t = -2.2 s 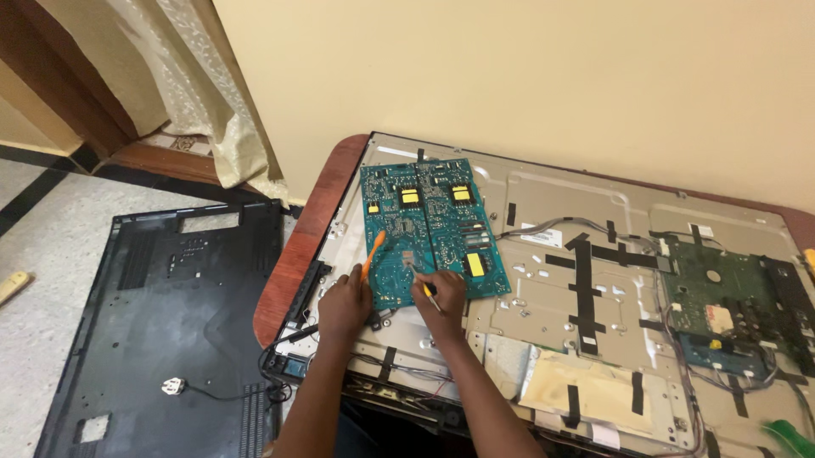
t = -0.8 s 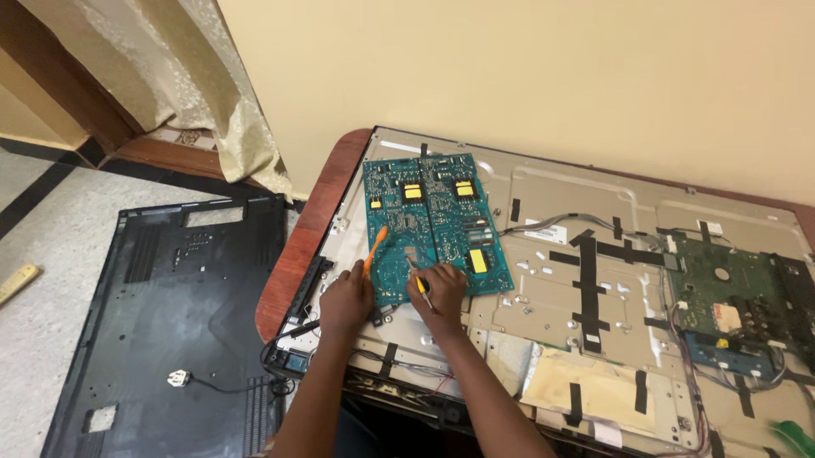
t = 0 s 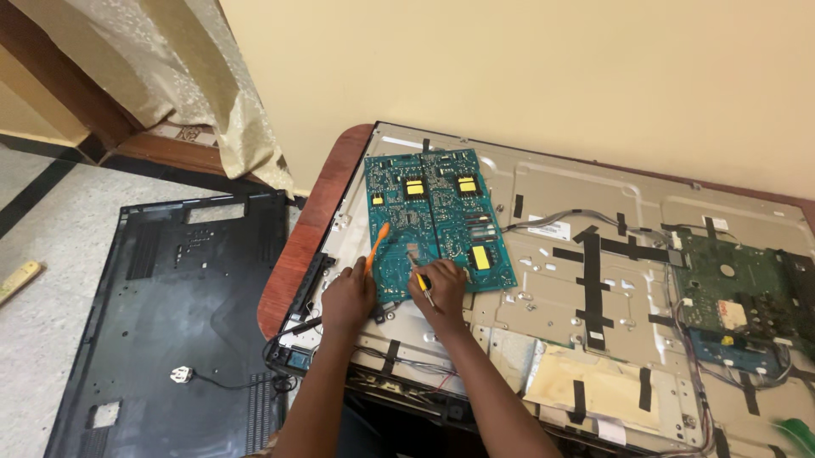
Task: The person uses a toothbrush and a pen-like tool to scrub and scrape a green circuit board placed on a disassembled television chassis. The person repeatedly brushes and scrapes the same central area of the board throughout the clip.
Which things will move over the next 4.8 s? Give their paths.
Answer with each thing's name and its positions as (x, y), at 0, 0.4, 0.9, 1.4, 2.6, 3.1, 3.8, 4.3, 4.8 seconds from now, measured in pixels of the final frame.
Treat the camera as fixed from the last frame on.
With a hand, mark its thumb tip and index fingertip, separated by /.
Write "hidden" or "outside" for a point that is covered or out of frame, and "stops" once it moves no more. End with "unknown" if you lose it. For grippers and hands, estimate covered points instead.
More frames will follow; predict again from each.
orange toothbrush: (374, 247) (347, 236) (361, 234) (362, 234) stops
yellow pen-like scraping tool: (422, 282) (439, 280) (440, 254) stops
left hand: (368, 275)/(362, 258) (351, 281)/(337, 245) (377, 270)/(350, 240) (377, 269)/(352, 238) stops
right hand: (410, 278)/(416, 273) (430, 273)/(435, 258) (423, 249)/(423, 243) (415, 251)/(422, 253) stops

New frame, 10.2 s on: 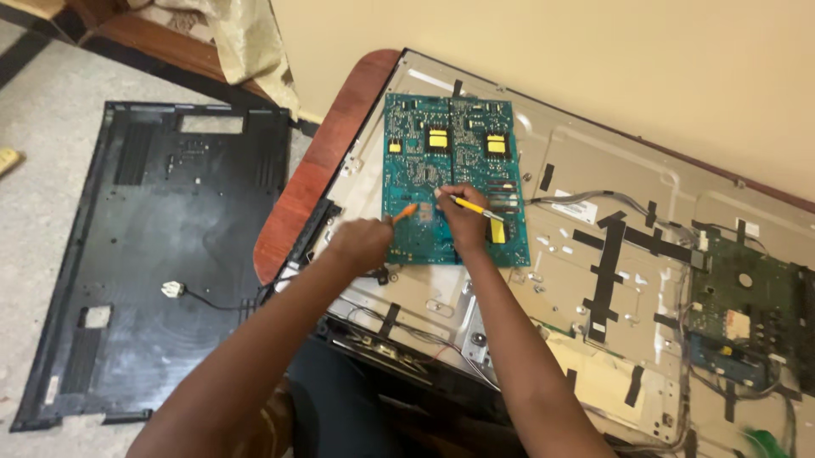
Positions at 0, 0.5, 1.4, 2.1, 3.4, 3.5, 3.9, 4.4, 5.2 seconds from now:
orange toothbrush: (396, 219) (371, 192) (384, 174) stops
yellow pen-like scraping tool: (470, 206) (458, 208) (459, 209) (457, 215) (456, 213) (455, 213) (455, 215) (451, 212) (460, 198)
left hand: (385, 249)/(384, 233) (369, 229)/(357, 195) (373, 215)/(367, 180) (374, 214)/(369, 181) stops
right hand: (437, 195)/(441, 192) (430, 205)/(427, 203) (428, 210)/(428, 209) (427, 214)/(429, 212) (425, 215)/(427, 214) (426, 212)/(427, 212) (424, 213)/(428, 212) (423, 213)/(425, 210) (433, 209)/(429, 205)

